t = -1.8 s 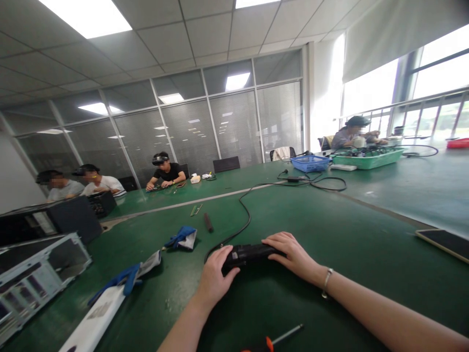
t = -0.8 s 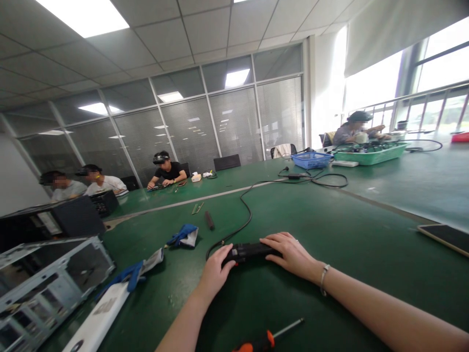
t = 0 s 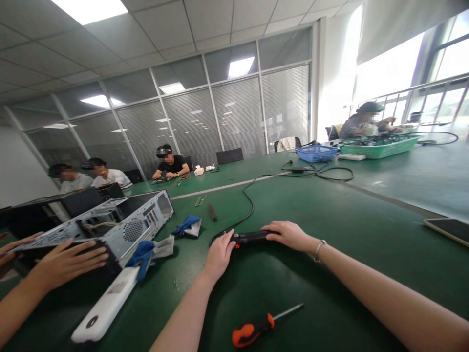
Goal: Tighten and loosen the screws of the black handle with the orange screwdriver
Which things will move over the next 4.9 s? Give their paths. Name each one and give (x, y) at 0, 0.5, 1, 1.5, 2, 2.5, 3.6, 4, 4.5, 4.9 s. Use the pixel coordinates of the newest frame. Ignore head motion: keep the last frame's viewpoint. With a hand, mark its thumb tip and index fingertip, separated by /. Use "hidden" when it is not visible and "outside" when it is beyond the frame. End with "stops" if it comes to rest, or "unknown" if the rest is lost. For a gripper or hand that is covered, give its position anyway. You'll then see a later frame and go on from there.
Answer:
left hand: (234, 241)/(235, 230) (236, 247)/(238, 230) (237, 246)/(238, 232) (234, 243)/(237, 230) (234, 243)/(238, 233) (237, 257)/(238, 240) (238, 255)/(239, 239) (238, 254)/(240, 240) (237, 250)/(238, 235) (238, 252)/(239, 234)
right hand: (267, 235)/(262, 230) (267, 233)/(262, 230) (267, 240)/(262, 229) (268, 234)/(262, 226) (269, 237)/(262, 228) (273, 247)/(266, 237) stops

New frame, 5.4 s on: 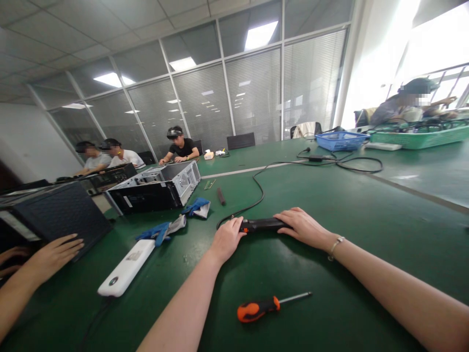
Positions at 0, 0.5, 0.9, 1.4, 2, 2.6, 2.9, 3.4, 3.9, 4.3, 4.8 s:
orange and black screwdriver: (276, 303) (276, 303) (276, 303) (276, 303) (276, 303) (276, 303) (271, 299) (276, 232) (255, 216) (252, 219) (257, 216)
left hand: (245, 233)/(246, 219) (245, 234)/(242, 220) (246, 245)/(246, 225) (248, 242)/(247, 228) (247, 240)/(246, 227) (246, 237)/(244, 226) (246, 239)/(244, 227) (244, 232)/(243, 225) (242, 230)/(246, 225) (247, 246)/(246, 224) (247, 246)/(246, 225)
right hand: (279, 229)/(272, 218) (280, 233)/(272, 220) (284, 232)/(283, 229) (285, 236)/(286, 231) (292, 241)/(285, 230) (277, 256)/(268, 237) (264, 308)/(258, 300) (273, 236)/(284, 205) (251, 220)/(256, 195) (251, 222)/(250, 201) (255, 221)/(253, 200)

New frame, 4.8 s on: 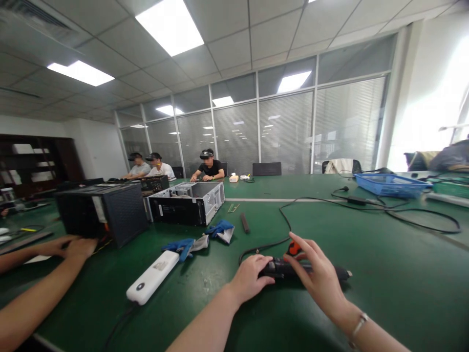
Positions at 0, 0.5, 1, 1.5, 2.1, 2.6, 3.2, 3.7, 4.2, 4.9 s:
black electric screwdriver handle: (297, 271) (310, 279) stops
left hand: (276, 286)/(275, 260) (283, 293)/(282, 264) (282, 293)/(282, 266) (282, 293)/(282, 265) (282, 292)/(283, 264) (281, 290)/(283, 264) (282, 287)/(284, 265) (288, 285)/(285, 263) (285, 286)/(285, 263) (284, 287)/(285, 263)

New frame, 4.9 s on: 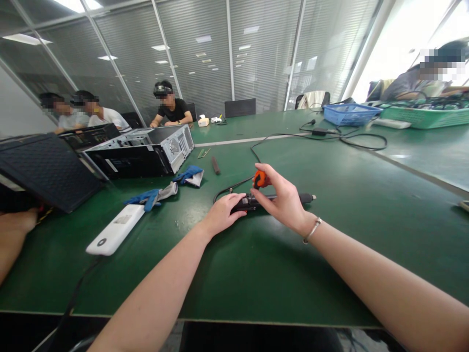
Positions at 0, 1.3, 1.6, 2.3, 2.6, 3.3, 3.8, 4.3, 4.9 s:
left hand: (246, 214)/(247, 195) (244, 216)/(246, 196) (244, 216)/(246, 196) (242, 216)/(245, 196) (242, 216)/(246, 196) (242, 216)/(246, 196) (242, 223)/(244, 204) stops

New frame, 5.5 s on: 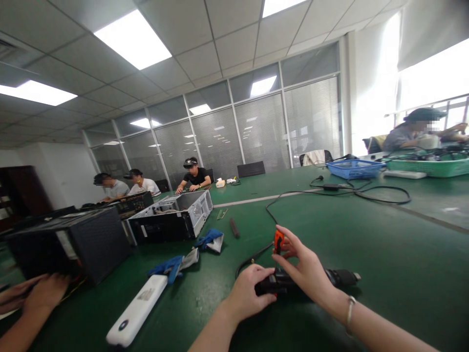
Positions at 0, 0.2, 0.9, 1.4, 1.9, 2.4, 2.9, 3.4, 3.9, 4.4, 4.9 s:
orange and black screwdriver: (277, 249) (277, 248) (279, 252) (278, 251) (277, 250) (280, 251) (278, 250) (279, 250) (282, 246) (256, 260) (250, 258)
left hand: (276, 303)/(277, 271) (277, 303)/(277, 271) (276, 303)/(277, 272) (276, 303)/(276, 271) (276, 303)/(276, 271) (276, 303)/(276, 270) (276, 302)/(273, 267) (277, 306)/(266, 260) (275, 306)/(269, 274) (274, 303)/(269, 283) (275, 300)/(270, 281)
right hand: (279, 253)/(279, 227) (281, 252)/(278, 227) (280, 254)/(277, 233) (282, 254)/(276, 231) (282, 253)/(276, 229) (280, 254)/(275, 230) (282, 253)/(276, 229) (282, 254)/(278, 228) (284, 251)/(284, 225) (260, 265)/(251, 242) (252, 262)/(242, 239)

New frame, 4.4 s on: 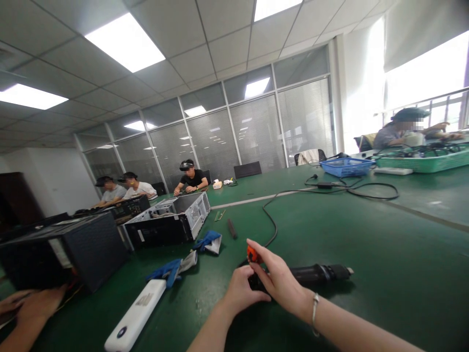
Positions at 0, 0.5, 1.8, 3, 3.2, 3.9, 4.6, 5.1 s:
left hand: (272, 301)/(266, 282) (273, 298)/(268, 279) (274, 286)/(266, 282) stops
right hand: (257, 264)/(248, 242) (249, 261)/(238, 240) (252, 257)/(236, 239) (251, 261)/(237, 239) (252, 259)/(237, 240) stops

